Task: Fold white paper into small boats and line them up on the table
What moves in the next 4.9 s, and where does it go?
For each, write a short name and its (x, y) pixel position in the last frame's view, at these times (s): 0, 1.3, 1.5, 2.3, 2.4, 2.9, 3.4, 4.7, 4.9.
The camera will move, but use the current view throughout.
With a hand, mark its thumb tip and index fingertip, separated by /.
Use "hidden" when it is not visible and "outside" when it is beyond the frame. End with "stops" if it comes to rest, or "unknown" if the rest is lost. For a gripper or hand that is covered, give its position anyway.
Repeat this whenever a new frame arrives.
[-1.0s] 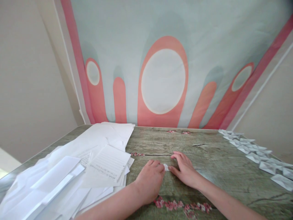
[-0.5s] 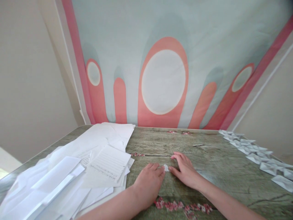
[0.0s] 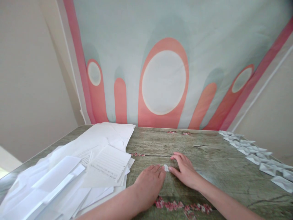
left hand: (157, 191)/(166, 171) (162, 169)/(162, 164) (162, 169)/(161, 162) (163, 170)/(161, 169) (163, 170)/(161, 169) (162, 172)/(162, 166) (165, 173)/(164, 172) (165, 169)/(165, 171) (164, 168)/(165, 173)
right hand: (172, 168)/(172, 160) (171, 168)/(171, 161) (171, 168)/(171, 161) (171, 168)/(170, 165) (171, 168)/(170, 167) (170, 169)/(170, 167) (168, 171)/(169, 174) (171, 165)/(171, 171) (171, 166)/(171, 172)

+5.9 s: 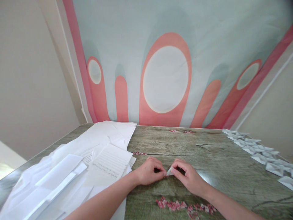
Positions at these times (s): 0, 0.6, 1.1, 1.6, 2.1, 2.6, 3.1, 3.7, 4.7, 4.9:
small folded white paper boat: (170, 172) (170, 170) (170, 169) (171, 168) (170, 165) (168, 164) (167, 169) (168, 167) (169, 171) (169, 167)
left hand: (165, 174)/(166, 179) (165, 171)/(166, 177) (168, 171)/(166, 176) (169, 167)/(167, 174) (167, 167)/(166, 171) (166, 165)/(164, 169) (166, 167)/(166, 170) (166, 167)/(166, 170) (169, 173)/(166, 174) (167, 171)/(165, 172)
right hand: (171, 169)/(174, 175) (172, 167)/(174, 173) (171, 166)/(173, 172) (171, 166)/(173, 171) (170, 168)/(177, 175) (171, 167)/(173, 174) (169, 170)/(172, 175) (171, 168)/(173, 172) (172, 168)/(172, 173) (171, 168)/(171, 169)

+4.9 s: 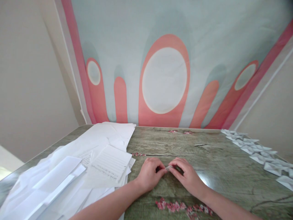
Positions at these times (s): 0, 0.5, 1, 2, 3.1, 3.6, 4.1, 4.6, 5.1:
left hand: (166, 172)/(165, 174) (166, 170)/(165, 173) (164, 167)/(163, 170) (163, 164)/(163, 166) (162, 168)/(167, 164) (165, 168)/(165, 168) (166, 170)/(167, 170) (163, 167)/(164, 168) (161, 164)/(162, 167)
right hand: (170, 169)/(170, 170) (170, 169)/(176, 175) (172, 166)/(175, 173) (172, 166)/(171, 169) (169, 172)/(168, 164) (171, 168)/(168, 167) (171, 170)/(169, 173) (174, 167)/(172, 170) (177, 166)/(177, 169)

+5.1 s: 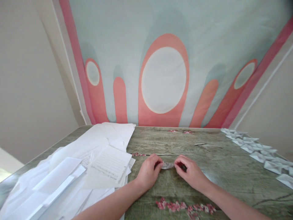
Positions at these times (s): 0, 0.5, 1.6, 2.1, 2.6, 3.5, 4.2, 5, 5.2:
left hand: (161, 164)/(162, 167) (163, 167)/(164, 169) (159, 159)/(161, 161) (159, 158)/(160, 159) (164, 163)/(162, 162) (156, 166)/(160, 166) (159, 169)/(168, 166) (161, 175)/(168, 167) (160, 175)/(167, 167)
right hand: (177, 166)/(177, 169) (175, 167)/(171, 165) (175, 165)/(172, 168) (176, 164)/(173, 165) (175, 168)/(171, 169) (175, 166)/(171, 168) (178, 168)/(171, 169) (177, 173)/(172, 170) (177, 175)/(172, 172)

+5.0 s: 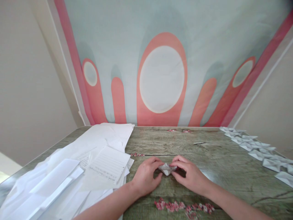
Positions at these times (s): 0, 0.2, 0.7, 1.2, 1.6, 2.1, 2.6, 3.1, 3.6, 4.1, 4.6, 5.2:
small folded white paper boat: (167, 169) (167, 169) (167, 170) (167, 171) (166, 170) (166, 171) (166, 170) (166, 169) (167, 170) (169, 174) stops
left hand: (160, 175)/(167, 167) (159, 175)/(165, 167) (161, 174)/(163, 172) (161, 172)/(162, 174) (161, 172)/(161, 174) (164, 178)/(163, 176) (163, 174)/(162, 175) (162, 173)/(163, 174) (165, 175)/(167, 176) (168, 177)/(165, 174) (163, 169)/(166, 171) (164, 172)/(170, 172)
right hand: (175, 173)/(170, 170) (176, 175)/(171, 172) (174, 173)/(172, 175) (174, 174)/(173, 179) (174, 173)/(173, 176) (173, 177)/(172, 179) (172, 173)/(174, 178) (171, 175)/(170, 177) (170, 174)/(171, 179) (172, 169)/(174, 174) (170, 168)/(168, 169) (172, 169)/(168, 168)

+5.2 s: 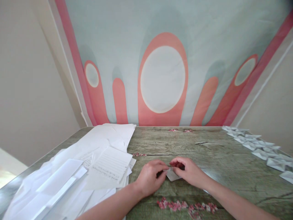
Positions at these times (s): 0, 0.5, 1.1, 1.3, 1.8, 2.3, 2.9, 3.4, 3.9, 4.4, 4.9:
small folded white paper boat: (173, 175) (172, 174) (172, 175) (173, 175) (168, 176) (169, 175) (169, 163) stops
left hand: (166, 172)/(172, 172) (166, 172)/(171, 172) (168, 168)/(172, 170) (167, 169)/(171, 170) (166, 164)/(168, 167) (165, 165)/(167, 167) (164, 162)/(167, 158) (164, 165)/(166, 164) (165, 166)/(165, 166) (164, 165)/(165, 166) (166, 167)/(167, 167)
right hand: (174, 169)/(170, 167) (175, 170)/(170, 168) (175, 170)/(172, 170) (175, 170)/(172, 170) (176, 167)/(174, 166) (172, 196)/(172, 187) (177, 168)/(178, 172) (177, 169)/(176, 169) (177, 166)/(177, 169) stops

